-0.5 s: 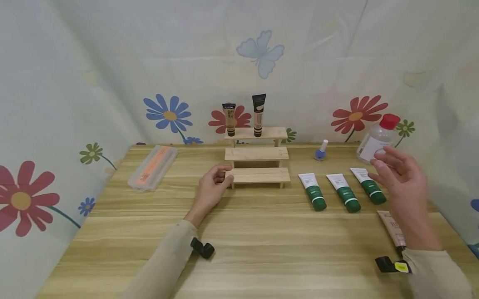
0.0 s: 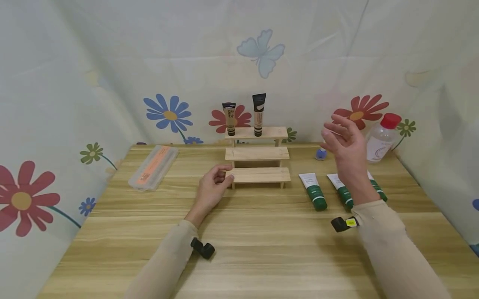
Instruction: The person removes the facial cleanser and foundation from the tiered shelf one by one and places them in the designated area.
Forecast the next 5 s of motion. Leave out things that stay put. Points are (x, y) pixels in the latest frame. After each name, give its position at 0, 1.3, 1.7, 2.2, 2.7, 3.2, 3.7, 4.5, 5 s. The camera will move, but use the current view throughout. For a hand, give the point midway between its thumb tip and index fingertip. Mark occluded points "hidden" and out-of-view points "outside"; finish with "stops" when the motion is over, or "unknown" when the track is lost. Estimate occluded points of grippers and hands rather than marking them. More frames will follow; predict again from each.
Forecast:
black and beige foundation tube: (258, 115) (258, 115) (259, 115) (271, 118) (286, 128) (309, 130) (355, 132) (377, 160) (378, 194)
right hand: (321, 125) (254, 113) (254, 113) (267, 117) (281, 127) (304, 127) (348, 128) (369, 156) (369, 184)

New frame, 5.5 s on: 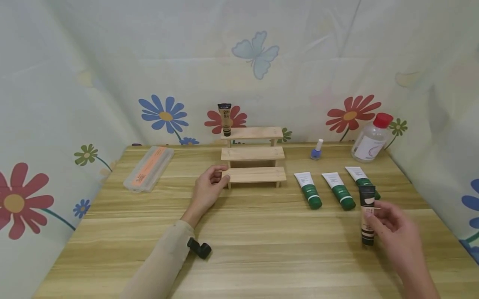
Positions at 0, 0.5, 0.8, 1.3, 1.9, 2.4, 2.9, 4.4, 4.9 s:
black and beige foundation tube: (367, 215) (367, 231) (365, 235) (360, 238) (354, 236) stops
right hand: (358, 205) (358, 214) (355, 219) (351, 219) (361, 210) (367, 179) (354, 150) (255, 113) (234, 113)

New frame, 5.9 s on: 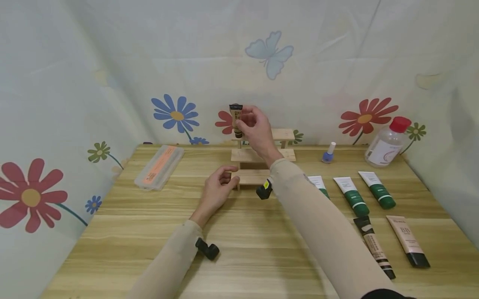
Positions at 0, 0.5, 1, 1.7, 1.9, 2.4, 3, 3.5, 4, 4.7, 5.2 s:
small tan foundation tube: (237, 120) (247, 118) (278, 121) (323, 132) (332, 140) (342, 163) (343, 198) (337, 230) (335, 239) (341, 241) (340, 241)
right hand: (233, 117) (243, 115) (275, 117) (320, 127) (328, 134) (337, 156) (337, 187) (330, 215) (327, 224) (331, 218) (341, 201)

